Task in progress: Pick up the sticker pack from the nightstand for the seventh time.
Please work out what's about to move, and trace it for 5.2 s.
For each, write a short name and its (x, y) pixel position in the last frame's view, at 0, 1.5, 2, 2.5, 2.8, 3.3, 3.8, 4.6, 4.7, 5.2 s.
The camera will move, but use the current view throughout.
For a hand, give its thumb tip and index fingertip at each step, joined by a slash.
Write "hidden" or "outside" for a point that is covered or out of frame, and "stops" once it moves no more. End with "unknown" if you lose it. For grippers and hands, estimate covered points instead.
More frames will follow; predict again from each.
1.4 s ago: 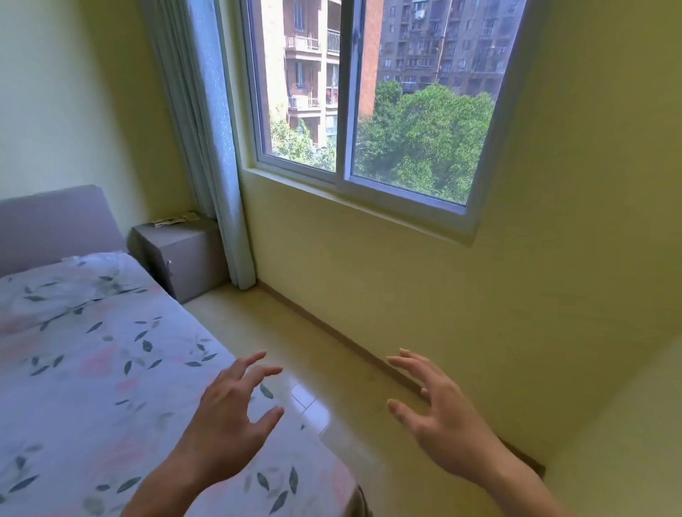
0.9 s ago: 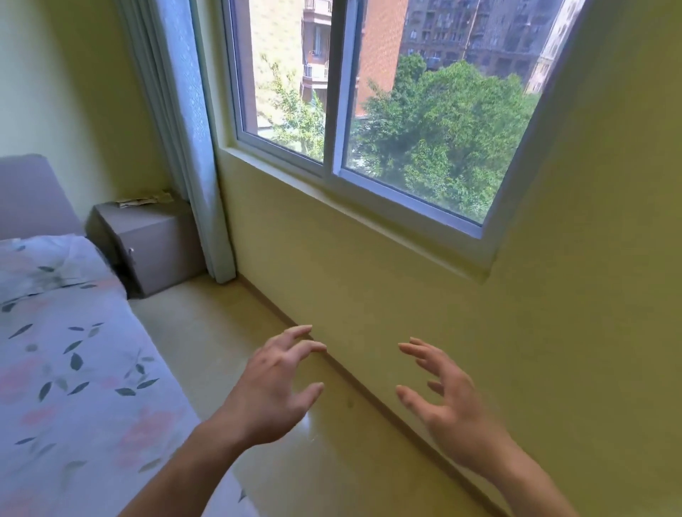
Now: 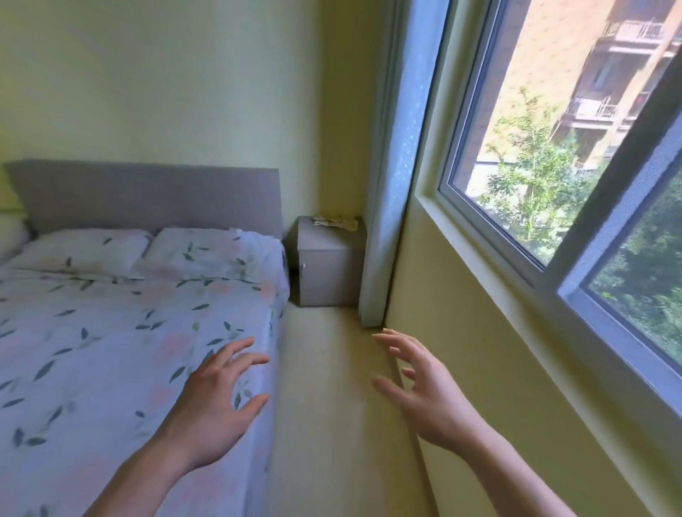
yellow sticker packs in white wrappers: (331, 221) (331, 221) (331, 221) (331, 221) (328, 220) (329, 225) (332, 227) (337, 222) (335, 221) (316, 211)
yellow sticker packs in white wrappers: (351, 225) (351, 225) (351, 225) (351, 225) (351, 224) (354, 231) (350, 223) (353, 219) (351, 218) (335, 196)
left hand: (267, 397)/(270, 365) (302, 184)/(300, 175) (322, 189)/(321, 185) (326, 204)/(327, 203) (326, 211)/(320, 212) (326, 216)/(322, 217) (328, 214)/(328, 214) (333, 210)/(330, 210) (330, 208)/(327, 208) (311, 195)/(309, 197)
right hand: (374, 381)/(374, 340) (338, 183)/(337, 175) (345, 188)/(346, 184) (348, 206)/(350, 206) (349, 220)/(353, 219) (351, 227)/(352, 228) (347, 220)/(348, 220) (352, 216)/(356, 212) (349, 214)/(354, 210) (336, 190)/(337, 189)

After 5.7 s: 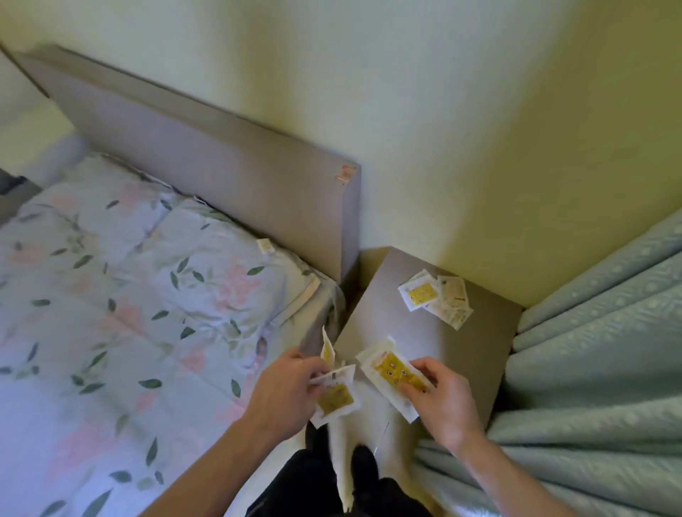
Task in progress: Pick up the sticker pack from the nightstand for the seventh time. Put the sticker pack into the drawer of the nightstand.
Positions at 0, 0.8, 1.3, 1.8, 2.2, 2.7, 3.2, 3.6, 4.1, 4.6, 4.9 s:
yellow sticker packs in white wrappers: (334, 397) outside hidden hidden hidden hidden hidden hidden hidden hidden hidden
yellow sticker packs in white wrappers: (395, 374) outside outside hidden hidden hidden hidden hidden hidden hidden hidden
left hand: (329, 380)/(333, 377) outside unknown
right hand: (397, 383)/(403, 379) outside unknown

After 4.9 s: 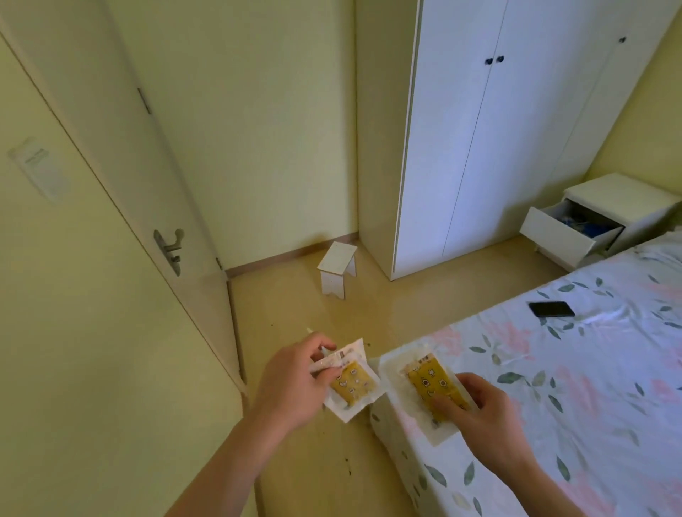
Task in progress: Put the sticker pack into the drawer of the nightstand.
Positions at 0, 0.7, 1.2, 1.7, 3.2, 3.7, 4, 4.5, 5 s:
yellow sticker packs in white wrappers: (351, 382) (344, 233) (327, 185) (394, 160) (559, 138) (574, 149) (570, 171) (567, 188) (569, 186)
yellow sticker packs in white wrappers: (429, 387) (395, 249) (368, 196) (434, 184) (596, 160) (611, 194) (600, 210) (579, 237) (575, 232)
left hand: (343, 366)/(339, 352) (340, 226)/(337, 220) (323, 181)/(322, 177) (393, 155)/(393, 152) (562, 135)/(561, 133) (574, 149)/(574, 146) (569, 170)/(569, 169) (564, 188)/(567, 186) (566, 186)/(568, 184)
right hand: (434, 395)/(437, 389) (394, 242)/(396, 242) (365, 188)/(367, 188) (430, 176)/(433, 175) (596, 150)/(597, 152) (613, 185)/(615, 189) (605, 203)/(605, 204) (587, 231)/(587, 234) (582, 231)/(591, 225)

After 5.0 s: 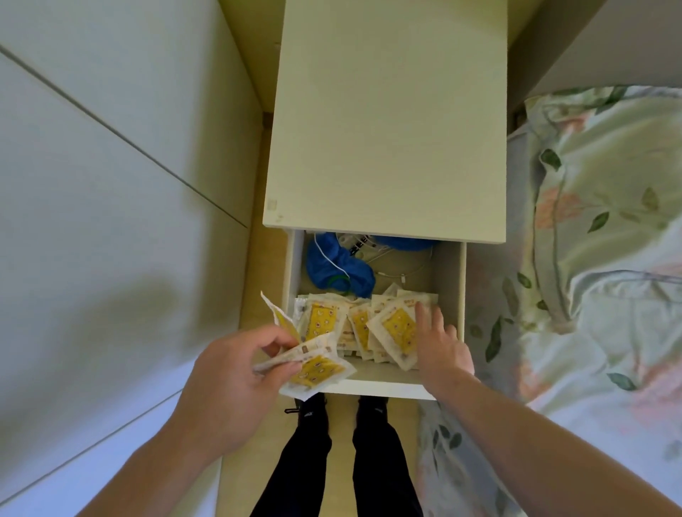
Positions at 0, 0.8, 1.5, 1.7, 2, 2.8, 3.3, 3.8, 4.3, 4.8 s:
yellow sticker packs in white wrappers: (314, 370) (306, 351) (369, 376) (344, 359) (341, 355) (331, 326) (337, 329) (327, 330) (333, 321) hidden
yellow sticker packs in white wrappers: (400, 330) (389, 331) (382, 329) (380, 328) (380, 328) (380, 328) (380, 328) (380, 328) (380, 328) hidden
left hand: (301, 363)/(301, 354) (296, 348)/(298, 337) (357, 356)/(364, 349) (337, 343)/(343, 337) (330, 341)/(335, 336) (333, 315)/(331, 296) (327, 323)/(329, 305) (308, 329)/(318, 308) (320, 339)/(324, 312) outside/(530, 452)
right hand: (434, 364)/(421, 299) (416, 364)/(397, 346) (372, 323)/(362, 321) (402, 307)/(400, 303) (420, 332)/(410, 307) (401, 340)/(401, 327) (428, 342)/(409, 318) (426, 339)/(409, 304) (453, 348)/(443, 309) outside

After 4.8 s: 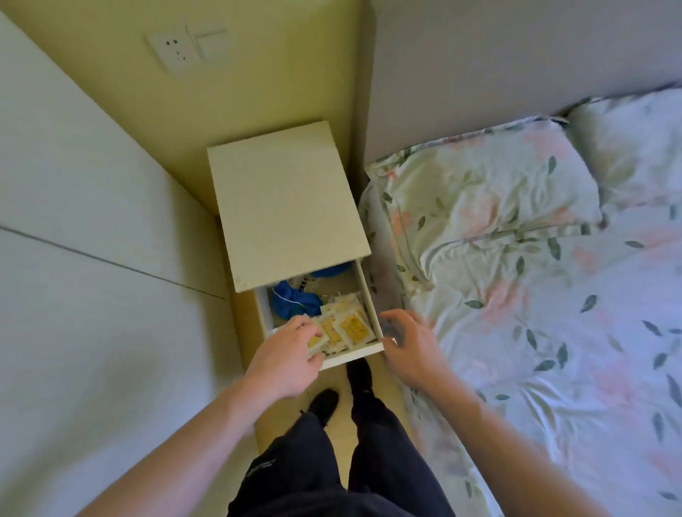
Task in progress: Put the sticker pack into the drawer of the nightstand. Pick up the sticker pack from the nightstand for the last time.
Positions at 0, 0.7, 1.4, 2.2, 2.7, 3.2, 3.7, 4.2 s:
left hand: (328, 349)/(327, 326) outside unknown
right hand: (384, 341)/(378, 319) outside unknown

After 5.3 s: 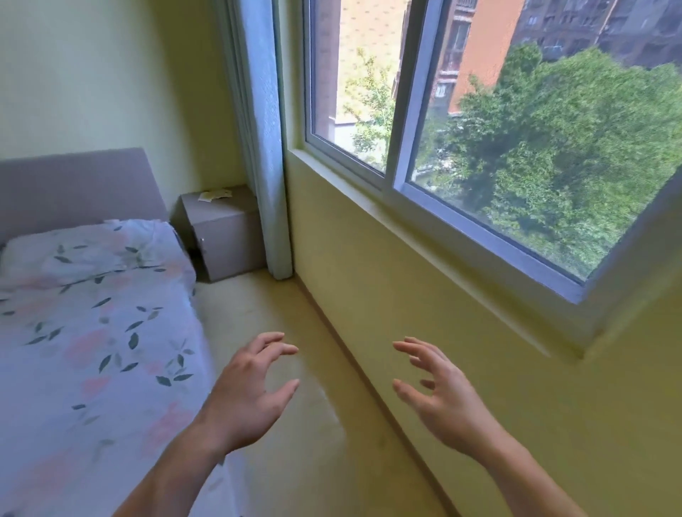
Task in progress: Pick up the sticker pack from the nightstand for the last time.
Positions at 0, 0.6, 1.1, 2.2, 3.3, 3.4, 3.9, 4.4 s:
left hand: (297, 383)/(299, 355) (225, 245)/(221, 230) (226, 171)/(224, 163) (195, 146)/(192, 143) (211, 187)/(205, 188) (213, 190)/(205, 192) (207, 195)/(204, 196) (199, 195)/(198, 196)
right hand: (392, 386)/(391, 347) (282, 223)/(275, 205) (265, 169)/(261, 155) (228, 143)/(226, 138) (225, 180)/(231, 180) (223, 185)/(230, 184) (224, 193)/(229, 192) (224, 196)/(228, 193)

